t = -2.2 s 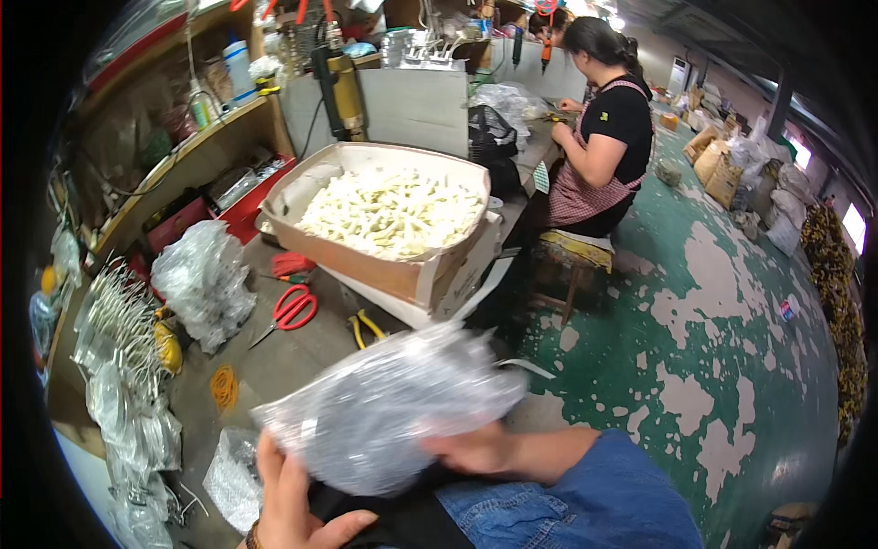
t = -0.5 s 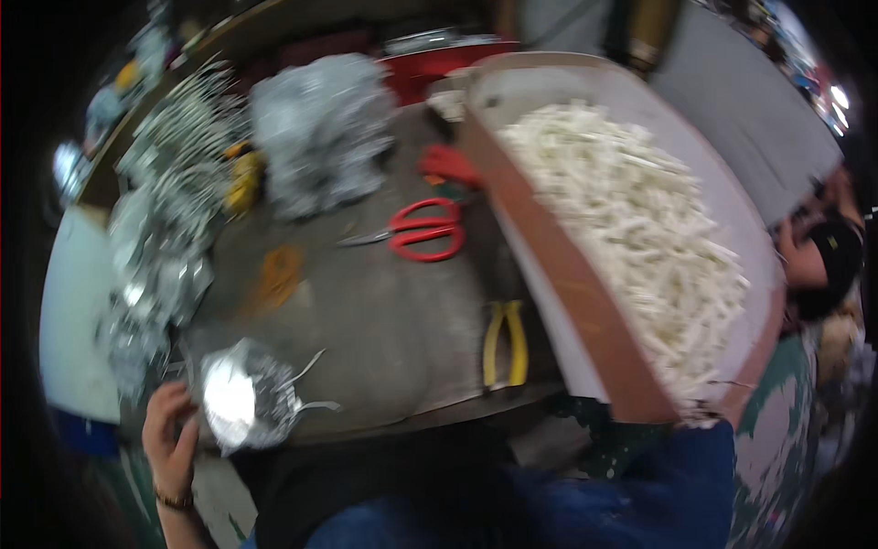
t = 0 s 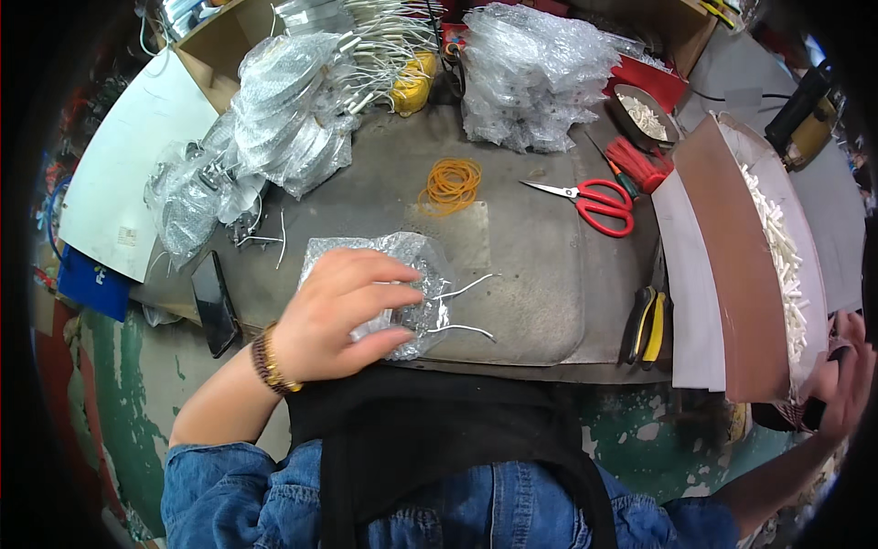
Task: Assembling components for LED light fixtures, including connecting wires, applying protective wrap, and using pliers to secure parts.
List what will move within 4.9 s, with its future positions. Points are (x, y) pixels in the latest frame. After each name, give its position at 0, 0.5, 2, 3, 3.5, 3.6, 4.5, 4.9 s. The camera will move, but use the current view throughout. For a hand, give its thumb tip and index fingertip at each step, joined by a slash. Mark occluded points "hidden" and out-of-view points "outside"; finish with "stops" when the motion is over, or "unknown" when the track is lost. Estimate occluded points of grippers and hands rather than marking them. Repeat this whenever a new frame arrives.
bubble-wrapped light fixture with wires: (381, 291) (332, 287) stops
white insulating sleeve: hidden hidden hidden (415, 329) (397, 327) (404, 332) stops
left hand: (394, 329)/(410, 289) (399, 338)/(401, 293) (433, 346)/(424, 335) (379, 345)/(379, 277) (380, 345)/(381, 277) (380, 346)/(380, 275) (429, 311)/(414, 303) (441, 310)/(428, 302)
right hand: (846, 330)/(852, 300) (766, 321)/(762, 308) (473, 356)/(475, 347) (436, 348)/(426, 330) (422, 334)/(421, 318) (445, 305)/(438, 283) (786, 292)/(783, 284) (788, 306)/(789, 297)

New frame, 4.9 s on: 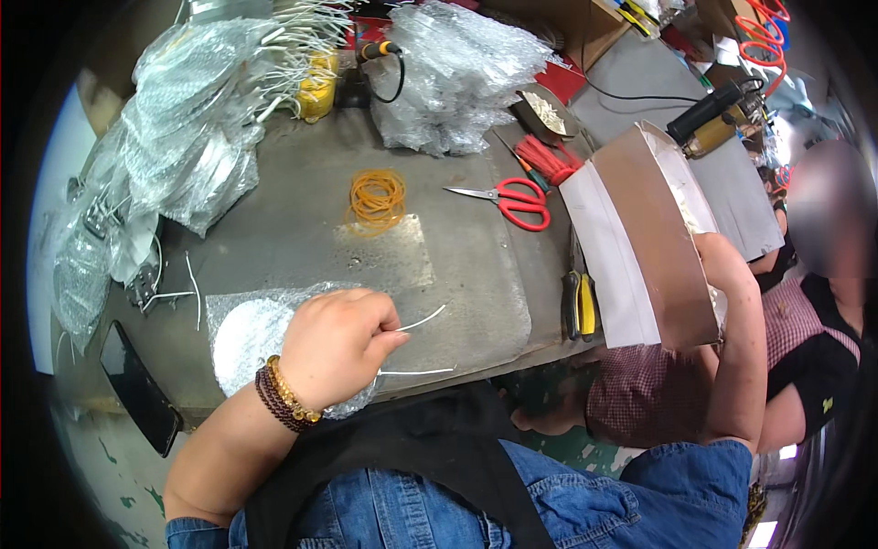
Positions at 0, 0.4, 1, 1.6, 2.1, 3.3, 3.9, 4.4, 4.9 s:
bubble-wrapped light fixture with wires: (281, 346) (277, 349) (279, 350) (283, 343) (283, 342) (273, 355) (363, 407) (356, 442) (359, 379)
white insulating sleeve: (367, 371) (367, 371) (367, 371) (367, 371) (367, 371) (241, 295) (381, 401) (381, 436) (331, 404)
white insulating sleeve: hidden hidden (484, 294) (373, 340) (359, 340) (210, 330) (382, 367) (371, 397) (346, 384)
yellow rubber band: hidden hidden hidden hidden hidden (341, 239) (416, 421) (410, 453) (257, 397)
left hand: (398, 337)/(382, 333) (398, 341)/(383, 335) (402, 342)/(392, 334) (354, 394)/(329, 320) (355, 395)/(329, 317) (269, 374)/(255, 272) (280, 433)/(302, 280) (336, 357)/(367, 318) (181, 441)/(243, 456)
right hand: (692, 264)/(691, 256) (710, 243)/(703, 231) (495, 299)/(493, 273) (401, 352)/(393, 342) (387, 348)/(380, 337) (419, 263)/(399, 255) (361, 487)/(340, 316) (372, 504)/(302, 367) (349, 374)/(375, 315)

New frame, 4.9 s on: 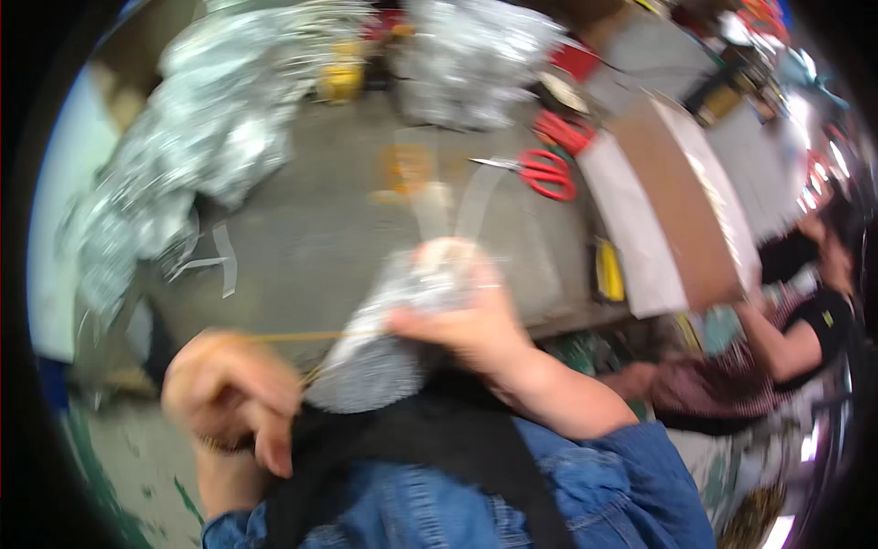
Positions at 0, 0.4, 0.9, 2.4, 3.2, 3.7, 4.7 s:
bubble-wrapped light fixture with wires: (398, 327) (366, 356) hidden (412, 365) (310, 269) (308, 260) (298, 267)
white insulating sleeve: (372, 353) (345, 331) hidden (415, 292) hidden hidden hidden
white insulating sleeve: (392, 334) (387, 331) hidden (382, 298) hidden hidden hidden
yellow rubber band: (295, 336) hidden hidden (410, 359) hidden hidden hidden
left hand: (208, 378)/(274, 393) (371, 406)/(335, 283) (368, 344)/(374, 300) (397, 385)/(384, 327) (296, 314)/(289, 234) (290, 310)/(293, 239) (253, 343)/(244, 245)
right hand: (389, 320)/(414, 265) (348, 378)/(363, 308) (388, 352)/(398, 342) (442, 396)/(432, 351) (456, 340)/(461, 331) (451, 352)/(463, 344) (462, 366)/(459, 353)

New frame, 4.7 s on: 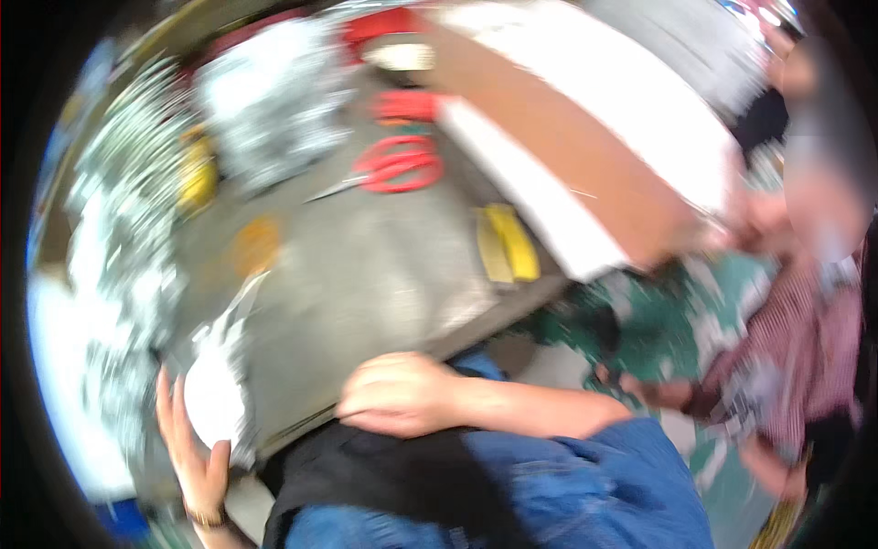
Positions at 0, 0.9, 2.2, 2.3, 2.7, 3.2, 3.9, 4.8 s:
bubble-wrapped light fixture with wires: hidden (113, 398) (279, 408) (283, 412) (274, 427) (287, 443) (241, 427) (243, 407)
left hand: (215, 440)/(177, 381) (126, 386)/(110, 377) (271, 384)/(255, 363) (267, 386)/(254, 366) (250, 413)/(242, 387) (271, 440)/(267, 414) (217, 408)/(220, 387) (310, 369)/(308, 367)
right hand: (355, 423)/(346, 413) (381, 385)/(379, 380) (366, 378)/(352, 364) (364, 382)/(351, 367) (355, 420)/(346, 402) (341, 412)/(336, 397) (327, 389)/(320, 391) (642, 90)/(633, 91)

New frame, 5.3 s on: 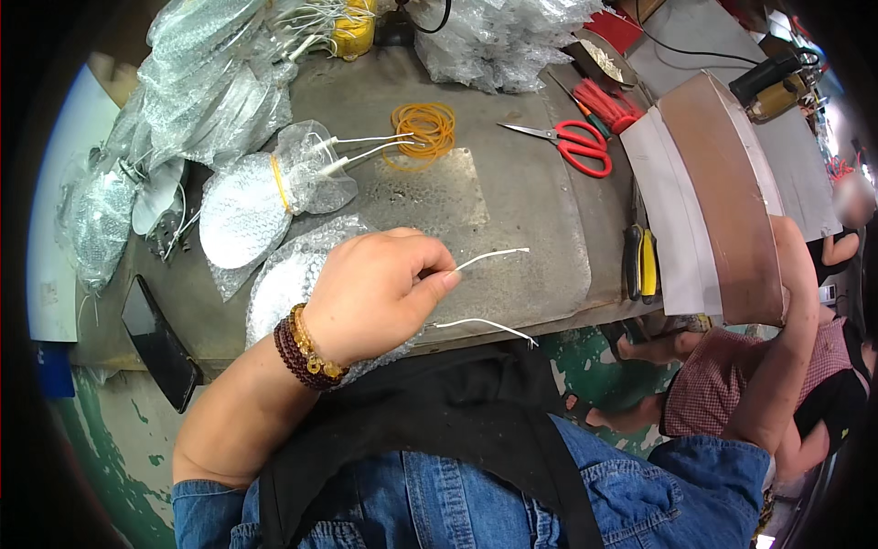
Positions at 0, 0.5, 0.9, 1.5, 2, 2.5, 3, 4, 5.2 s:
bubble-wrapped light fixture with wires: (316, 295) (310, 281) (312, 278) (310, 280) (314, 278) (315, 284) (312, 284) (328, 291) (343, 279)
white insulating sleeve: hidden (562, 260) (542, 255) (520, 268) (507, 265) (512, 284) (565, 279) (421, 288) hidden
left hand: (448, 280)/(439, 274) (453, 278)/(445, 275) (456, 280)/(450, 276) (457, 281)/(454, 275) (457, 279)/(454, 273) (462, 292)/(448, 289) (468, 291)/(443, 291) (414, 362)/(385, 272) (458, 331)/(450, 325)
right hand: (762, 242)/(762, 232) (582, 272)/(579, 245) (558, 268)/(554, 245) (543, 279)/(542, 264) (526, 279)/(528, 263) (534, 284)/(534, 276) (585, 278)/(590, 271) (464, 299)/(460, 289) (494, 342)/(538, 339)

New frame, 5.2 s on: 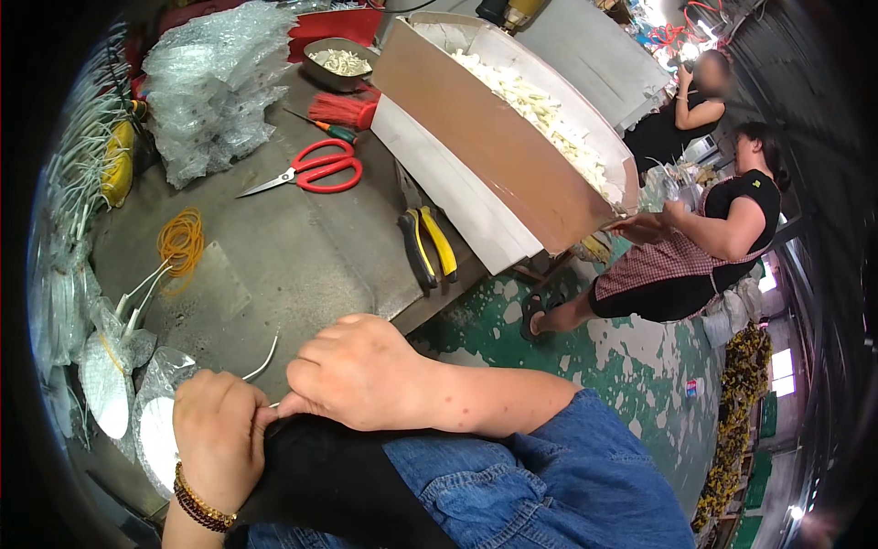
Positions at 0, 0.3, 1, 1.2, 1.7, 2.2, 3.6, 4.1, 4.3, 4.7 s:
bubble-wrapped light fixture with wires: (167, 419) (167, 426) (170, 425) (168, 432) (166, 435) (183, 434) (165, 455) (192, 473) (203, 468) (235, 510)
white insulating sleeve: hidden hidden hidden hidden hidden (228, 389) (114, 449) (174, 467) (180, 458) hidden
white insulating sleeve: hidden hidden (578, 93) (360, 323) (306, 372) (263, 410) (111, 410) (182, 435) (199, 439) (249, 471)
yellow rubber band: hidden hidden hidden hidden hidden hidden (206, 333) (196, 409) (202, 407) (225, 432)
left hand: (271, 411)/(257, 411) (274, 411)/(253, 413) (280, 404)/(264, 404) (281, 402)/(266, 403) (282, 411)/(266, 401) (247, 457)/(192, 391) (151, 469)/(109, 370) (219, 492)/(130, 400) (225, 479)/(118, 391) (140, 434)/(162, 376)
right hand: (293, 409)/(329, 386) (583, 98)/(574, 111) (593, 109)/(586, 101) (386, 311)/(376, 306) (327, 360)/(313, 354) (293, 401)/(278, 394) (200, 305)/(192, 290) (229, 471)/(148, 398) (242, 478)/(159, 402) (263, 508)/(175, 418)

